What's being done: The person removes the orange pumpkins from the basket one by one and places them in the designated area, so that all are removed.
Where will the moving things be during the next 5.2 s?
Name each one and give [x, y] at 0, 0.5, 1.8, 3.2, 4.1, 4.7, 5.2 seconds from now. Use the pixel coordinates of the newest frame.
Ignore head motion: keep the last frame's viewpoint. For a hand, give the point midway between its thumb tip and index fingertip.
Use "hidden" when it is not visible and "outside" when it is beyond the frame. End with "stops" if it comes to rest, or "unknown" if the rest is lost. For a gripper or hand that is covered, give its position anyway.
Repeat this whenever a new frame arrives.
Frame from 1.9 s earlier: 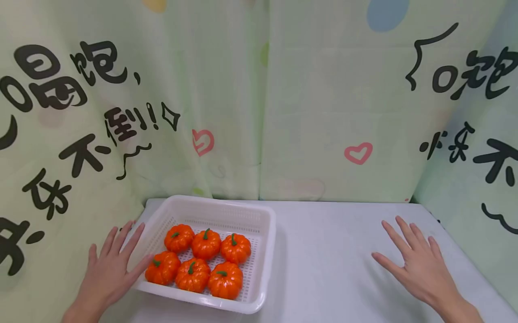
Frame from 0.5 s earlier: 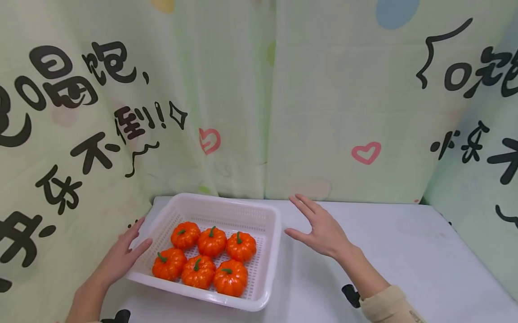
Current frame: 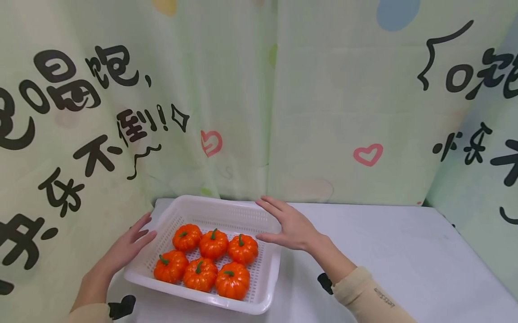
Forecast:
small orange pumpkin: [243, 249] [243, 249] [241, 249] [247, 232] [307, 219] [343, 235] [360, 242]
right hand: [264, 217] [244, 227] [247, 248] [252, 233] [310, 219] [343, 233] [360, 239]

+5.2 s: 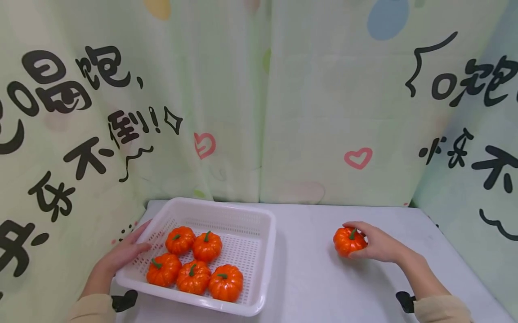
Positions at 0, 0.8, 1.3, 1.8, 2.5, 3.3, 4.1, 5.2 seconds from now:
small orange pumpkin: [350, 242] [356, 248] [366, 246] [373, 248] stops
right hand: [350, 239] [357, 241] [366, 239] [373, 240] [375, 235] [351, 216] [298, 205] [232, 246]

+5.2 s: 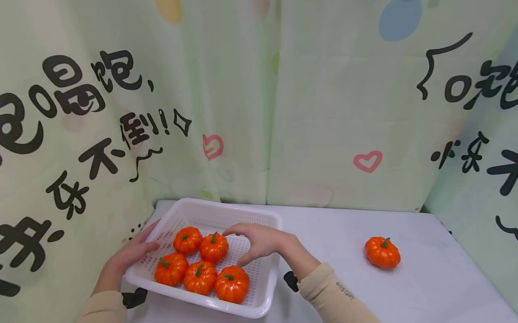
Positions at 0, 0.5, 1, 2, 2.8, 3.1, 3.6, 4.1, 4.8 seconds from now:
small orange pumpkin: [232, 284] [232, 284] [230, 285] [242, 247] [290, 215] [310, 218] [332, 231] [342, 241] [348, 249]
right hand: [238, 248] [236, 270] [236, 281] [246, 246] [295, 213] [313, 216] [334, 228] [344, 237] [349, 244]

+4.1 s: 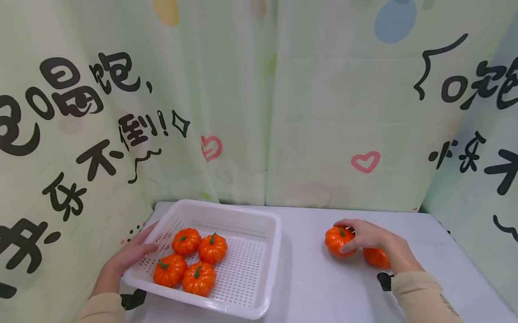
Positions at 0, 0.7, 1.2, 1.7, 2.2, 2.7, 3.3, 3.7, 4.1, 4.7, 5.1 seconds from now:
small orange pumpkin: [340, 241] [346, 249] stops
right hand: [343, 237] [348, 244] [349, 245] [348, 239] [340, 229] [322, 217] [291, 208] [272, 207] [254, 206] [231, 216] [223, 229]

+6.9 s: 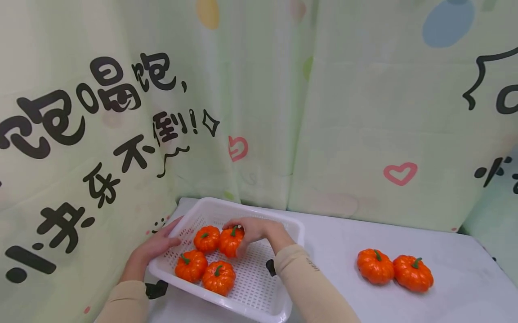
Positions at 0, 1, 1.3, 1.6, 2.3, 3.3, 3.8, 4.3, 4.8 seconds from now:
small orange pumpkin: [232, 241] [261, 214] [279, 211] [301, 210] [328, 230] [337, 255] [340, 259] [340, 262] [342, 264]
right hand: [238, 240] [266, 214] [283, 210] [304, 209] [330, 228] [339, 253] [343, 257] [343, 258] [341, 249]

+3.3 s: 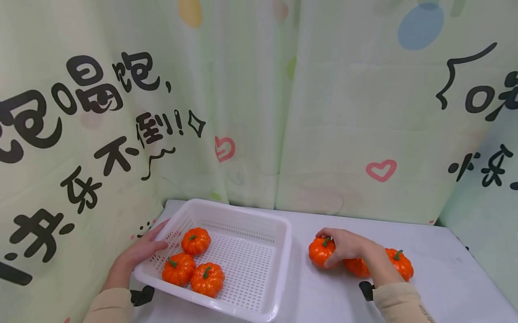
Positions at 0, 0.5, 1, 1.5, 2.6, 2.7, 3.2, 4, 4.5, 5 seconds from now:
right hand: [326, 250] [329, 253] [330, 254] [328, 245] [300, 216] [296, 213] [270, 208] [221, 228] [211, 251] [211, 271]

